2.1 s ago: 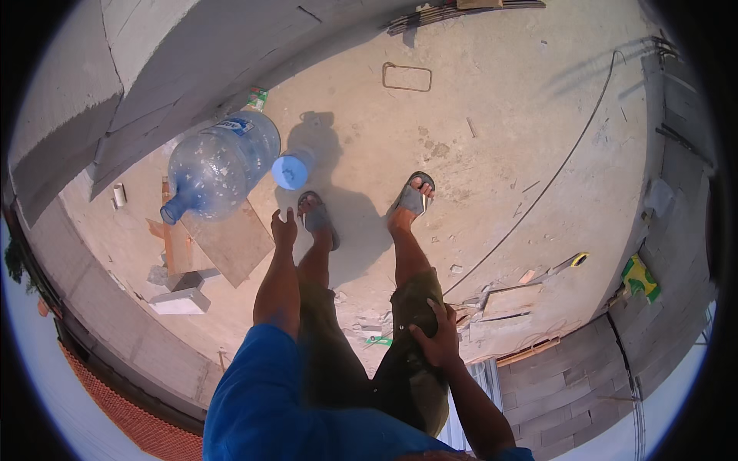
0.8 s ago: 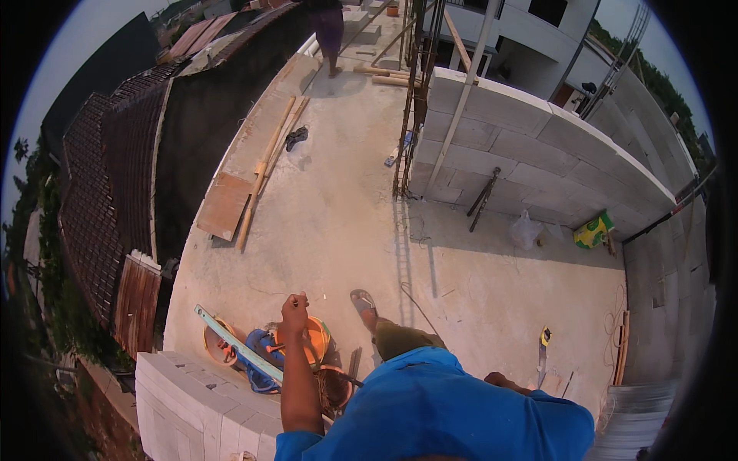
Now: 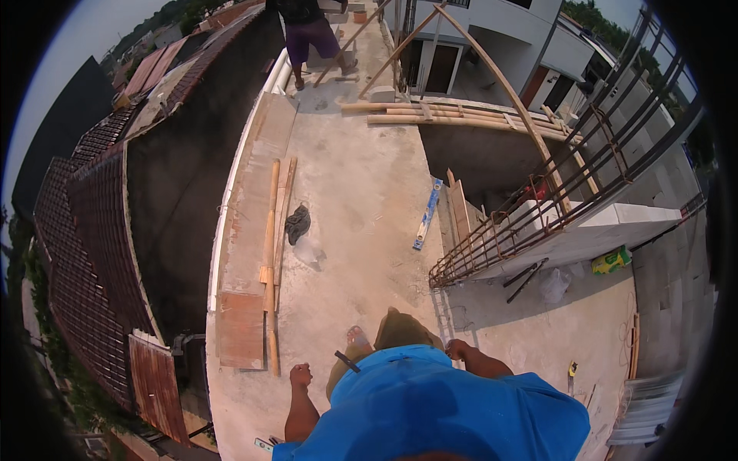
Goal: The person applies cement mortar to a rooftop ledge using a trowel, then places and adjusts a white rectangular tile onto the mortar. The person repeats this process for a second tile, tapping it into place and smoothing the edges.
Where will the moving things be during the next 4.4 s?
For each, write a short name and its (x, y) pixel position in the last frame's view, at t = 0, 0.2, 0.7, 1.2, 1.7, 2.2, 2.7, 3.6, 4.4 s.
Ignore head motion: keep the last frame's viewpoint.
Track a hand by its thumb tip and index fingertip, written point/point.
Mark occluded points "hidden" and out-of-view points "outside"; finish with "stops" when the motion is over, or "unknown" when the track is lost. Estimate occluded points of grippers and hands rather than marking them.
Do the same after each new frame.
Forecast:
claw hammer with wooden handle: hidden (344, 77) (344, 77) (344, 77) (344, 77) (344, 77) (351, 81) (310, 36) (272, 47)
left hand: (306, 361)/(308, 366) (267, 264)/(269, 270) (288, 238)/(286, 243) (268, 118)/(266, 122) (287, 92)/(285, 98) (297, 69)/(294, 76) (305, 61)/(298, 67) (309, 47)/(304, 46) (275, 51)/(273, 53)
right hand: (439, 352)/(444, 348) (427, 331)/(434, 329) (394, 154)/(399, 155) (369, 159)/(374, 164) (351, 89)/(356, 92) (322, 46)/(323, 49) (341, 83)/(346, 86) (315, 37)/(314, 38) (324, 37)/(327, 38)

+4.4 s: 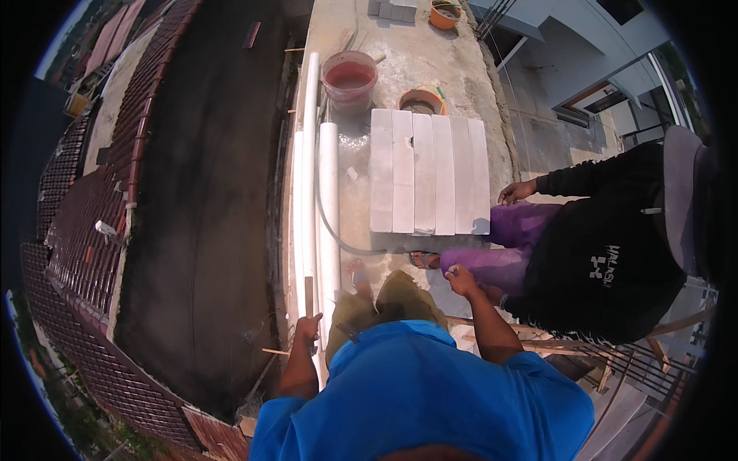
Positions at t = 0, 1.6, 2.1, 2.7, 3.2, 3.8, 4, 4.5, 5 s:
claw hammer with wooden handle: (309, 304) (366, 22) (384, 58) (387, 44) outside outside outside outside outside
trowel with wooden handle: hidden (389, 36) (387, 37) (385, 37) outside outside outside outside outside
orange bucket of wet mortar: (422, 106) (434, 82) (424, 112) (425, 106) (458, 64) (479, 12) outside outside outside
left hand: (321, 313)/(318, 324) (347, 38)/(341, 39) (376, 66)/(370, 64) (374, 50)/(371, 48) outside outside outside outside outside
right hand: (445, 273)/(450, 268) (430, 95)/(436, 100) (426, 118)/(427, 121) (422, 108)/(425, 118) (453, 68)/(454, 77) (483, 16)/(485, 21) (484, 1)/(485, 5) outside outside

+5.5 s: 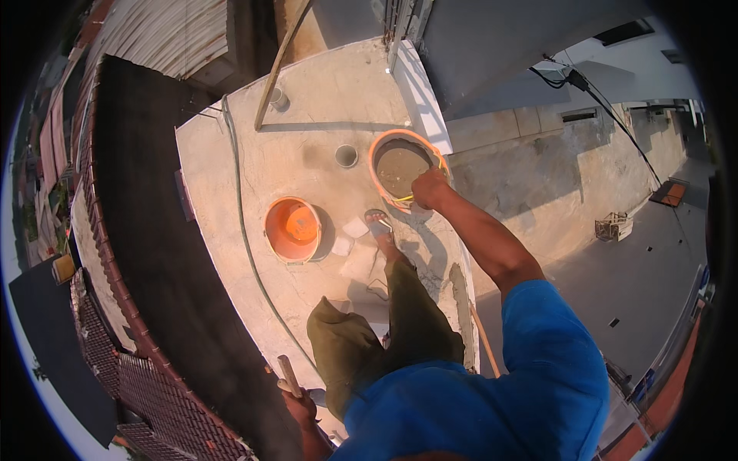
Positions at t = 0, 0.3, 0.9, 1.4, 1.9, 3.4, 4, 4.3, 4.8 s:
claw hammer with wooden handle: (291, 379) (284, 372) (232, 270) (242, 228) (332, 240) (391, 254) (371, 242) (349, 232) (365, 234)
trowel with wooden handle: (303, 393) (286, 376) (239, 272) (236, 247) hidden (362, 256) (362, 227) (339, 217) (364, 220)
orange bucket of wet mortar: (407, 169) (351, 105) (326, 95) stops
orange bucket of thick mortar: (432, 388) (432, 388) (432, 388) (432, 388) (432, 388) (426, 389) (421, 373) (428, 358) (423, 297)
left hand: (303, 390)/(294, 390) (296, 380)/(285, 380) (234, 279)/(227, 273) (231, 242)/(226, 226) (291, 235)/(294, 213) (362, 238)/(369, 221) (335, 228)/(340, 211) (314, 220)/(313, 205) (329, 219)/(345, 210)
right hand: (425, 198)/(425, 195) (356, 119)/(359, 119) (366, 222)/(369, 218) (391, 329)/(392, 331) (407, 370)/(402, 373) (418, 395)/(416, 388) (419, 365)/(422, 362) (429, 346)/(430, 343) (413, 280)/(407, 273)

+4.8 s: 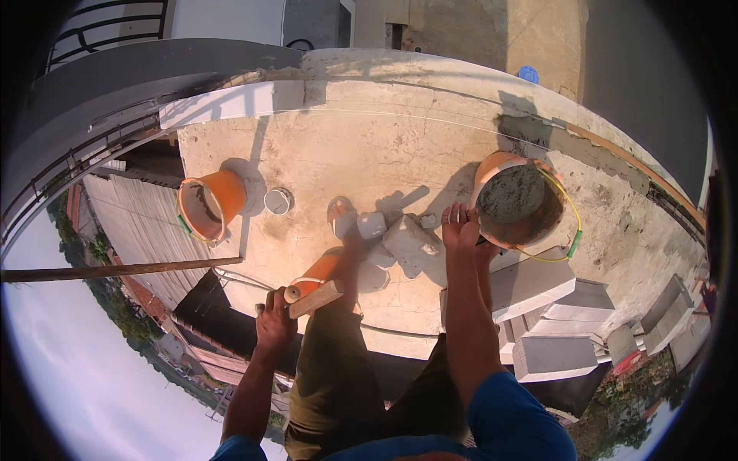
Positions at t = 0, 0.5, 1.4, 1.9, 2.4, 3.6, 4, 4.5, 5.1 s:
claw hammer with wooden handle: (311, 301) (325, 235) (337, 157) (343, 160) (329, 166) (324, 169) stops
trowel with wooden handle: (291, 295) (309, 221) (296, 166) (309, 161) (300, 163) stops
orange bucket of thick mortar: (515, 201) (505, 175) (505, 175) hidden hidden hidden hidden hidden hidden
white rectangular block: (234, 104) (234, 104) (234, 104) (234, 104) (234, 104) (224, 118) (227, 115) (217, 110) (218, 106)
left hand: (291, 311)/(286, 292) (305, 232)/(305, 214) (323, 161)/(320, 148) (328, 165)/(328, 146) (319, 170)/(306, 143) (196, 121)/(191, 120) (197, 116)/(190, 118) (195, 122)/(196, 120) (198, 127)/(203, 121)
right hand: (474, 209)/(464, 206) (322, 250)/(336, 217) (285, 105)/(257, 75) (280, 104)/(260, 73) (265, 105)/(261, 77) (259, 105)/(253, 86) (259, 103)/(253, 85) (261, 114)/(238, 93) (264, 111)/(237, 90)

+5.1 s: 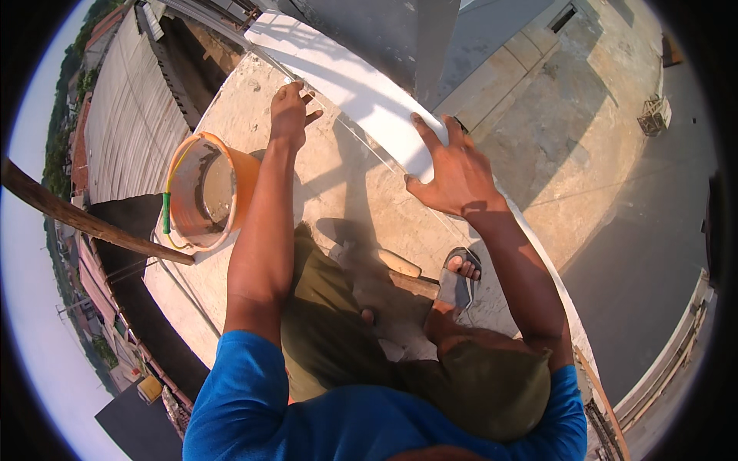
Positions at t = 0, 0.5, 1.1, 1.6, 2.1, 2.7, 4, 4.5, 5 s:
claw hammer with wooden handle: (404, 282) (404, 282) (404, 282) (404, 282) (391, 274) (368, 250) (337, 87) (296, 40) (292, 44)
white rectangular block: (349, 90) (405, 121) (463, 193) (451, 189) stops
left hand: (298, 84)/(306, 83) (302, 90)/(308, 97) (321, 115)/(323, 119) (335, 189)/(334, 176) (323, 157)/(312, 142) (318, 150)/(309, 139) stops
right hand: (421, 177)/(420, 115) (488, 250)/(489, 182) (526, 324)/(544, 280) (423, 299)/(420, 279) (408, 295)/(404, 253) (405, 276)/(410, 251) (339, 39)/(340, 35) (322, 31)/(325, 28) (322, 30)/(325, 20)

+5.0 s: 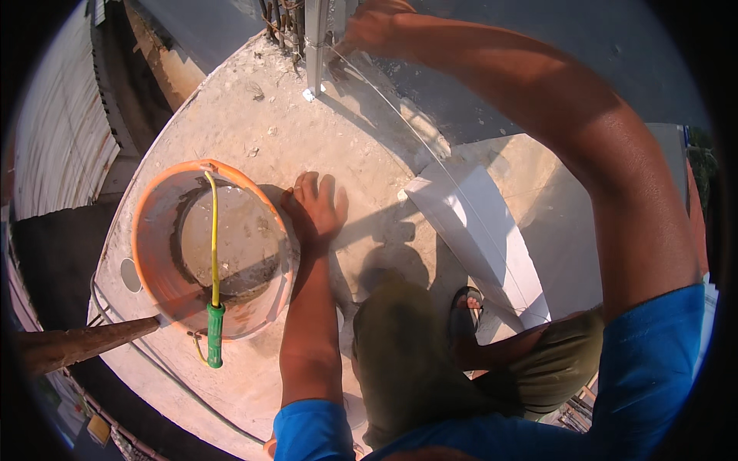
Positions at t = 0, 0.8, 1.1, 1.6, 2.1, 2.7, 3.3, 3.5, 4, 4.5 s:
claw hammer with wooden handle: (343, 54) (342, 27) (369, 92) (386, 99) (349, 40) (359, 61) (380, 96) (364, 22) (423, 142) (423, 142)
right hand: (382, 49)/(387, 38) (382, 31)/(386, 25) (394, 64)/(395, 57) (413, 60)/(409, 57) (388, 34)/(395, 32) (395, 52)/(403, 53) (409, 52)/(411, 56) (417, 33)/(411, 36) (370, 28)/(384, 23) outside

